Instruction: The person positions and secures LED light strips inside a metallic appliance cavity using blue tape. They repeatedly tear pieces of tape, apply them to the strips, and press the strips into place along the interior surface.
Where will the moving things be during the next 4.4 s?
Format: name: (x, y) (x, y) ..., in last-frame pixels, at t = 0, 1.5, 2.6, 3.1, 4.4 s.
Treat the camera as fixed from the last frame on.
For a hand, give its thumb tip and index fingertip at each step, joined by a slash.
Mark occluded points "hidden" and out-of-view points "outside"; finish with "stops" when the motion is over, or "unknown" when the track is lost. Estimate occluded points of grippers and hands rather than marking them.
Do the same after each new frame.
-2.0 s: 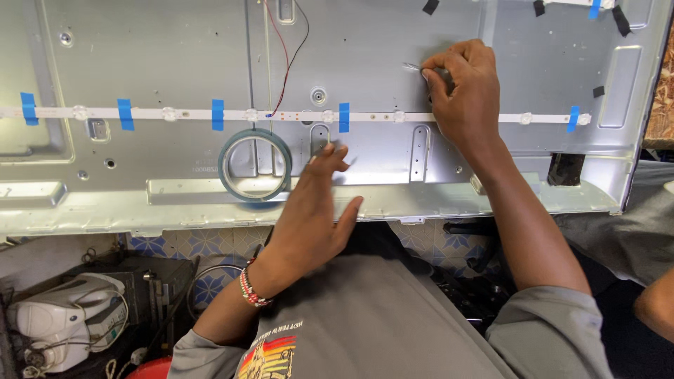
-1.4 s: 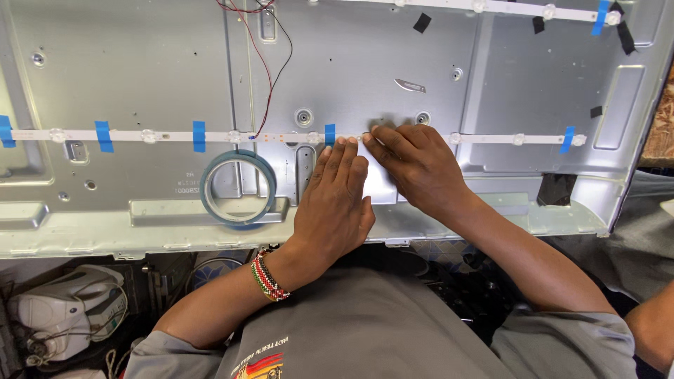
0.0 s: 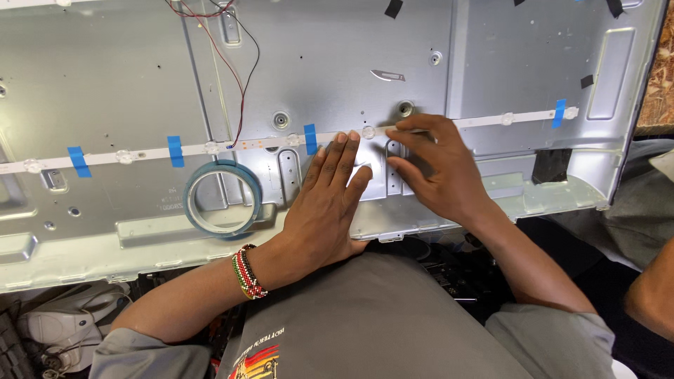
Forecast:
left hand: (364, 247)/(365, 175) (411, 205)/(377, 133) (431, 202)/(404, 129) (416, 237)/(393, 150) (243, 247)/(226, 230)
right hand: (381, 175)/(387, 137) (418, 125)/(416, 118) (403, 126)/(413, 92) (399, 161)/(408, 126) (261, 236)/(250, 204)

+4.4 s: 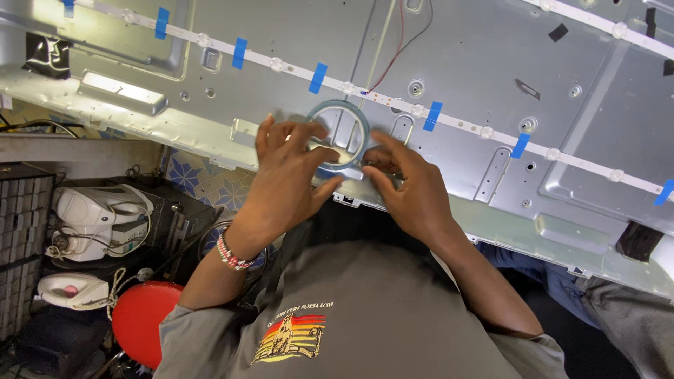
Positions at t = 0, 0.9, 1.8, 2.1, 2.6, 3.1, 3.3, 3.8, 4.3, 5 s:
blue tape roll: (337, 135) (393, 144) (380, 144) (374, 144) (382, 150) (409, 217) (424, 235) (407, 246) (415, 253) (370, 239)
scalpel blade: (528, 89) (528, 89) (528, 89) (528, 89) (528, 89) (528, 89) (528, 89) (528, 89) (523, 86) (383, 251)
left hand: (337, 180)/(333, 156) (391, 194)/(391, 137) (397, 192)/(383, 127) (397, 186)/(380, 126) (399, 191)/(381, 128) (414, 198)/(430, 177) (418, 226)/(429, 214) (409, 247)/(409, 238) (412, 272)/(421, 268) (362, 215)/(366, 210)
right hand: (364, 173)/(368, 141) (404, 187)/(419, 163) (410, 171)/(406, 159) (407, 164)/(406, 154) (412, 168)/(408, 157) (438, 207)/(419, 207) (444, 211)/(424, 220) (464, 179)/(457, 181) (529, 90)/(533, 90) (401, 255)/(389, 241)

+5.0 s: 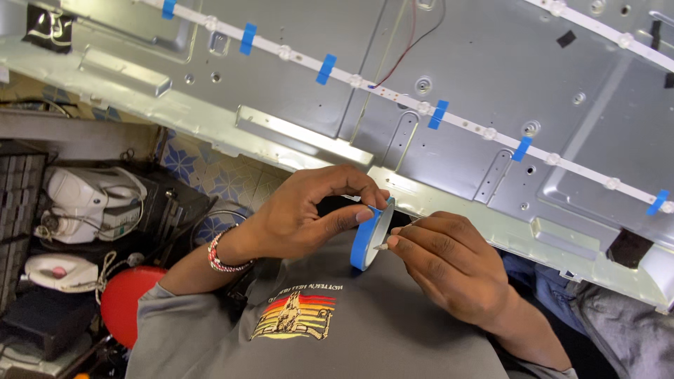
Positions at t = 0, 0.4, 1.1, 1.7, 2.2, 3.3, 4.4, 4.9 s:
blue tape roll: (372, 234) (368, 241) (372, 244) (376, 248) (378, 255) (390, 131) stops
scalpel blade: (385, 245) (372, 234) (381, 230) (383, 231) hidden hidden hidden (435, 155)
piece of blue tape: hidden hidden hidden hidden (381, 232) (372, 139) hidden hidden
left hand: (368, 208)/(371, 204) (367, 218)/(375, 209) (374, 211)/(387, 205) (375, 210)/(379, 212) (388, 220)/(392, 215) (356, 174)/(351, 136) (502, 223)/(525, 165) (540, 270)/(580, 192)
right hand: (403, 251)/(392, 237) (388, 244)/(386, 233) (402, 239)/(395, 231) (400, 242)/(395, 232) (400, 253)/(393, 241) (383, 172)/(369, 160) (618, 241)/(612, 238) (661, 200)/(673, 181)

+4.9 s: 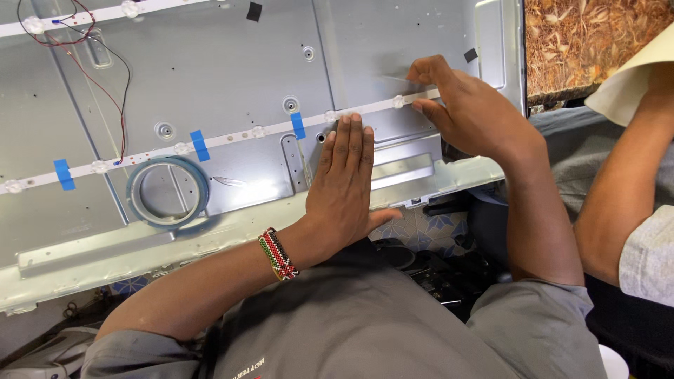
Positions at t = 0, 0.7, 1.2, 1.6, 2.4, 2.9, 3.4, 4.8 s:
right hand: (416, 104)/(418, 81) (387, 100)/(396, 101) (388, 97)/(388, 99) (389, 94)/(387, 96) (385, 112)/(389, 56) (379, 109)/(391, 65) (385, 120)/(398, 69) (318, 33)/outside

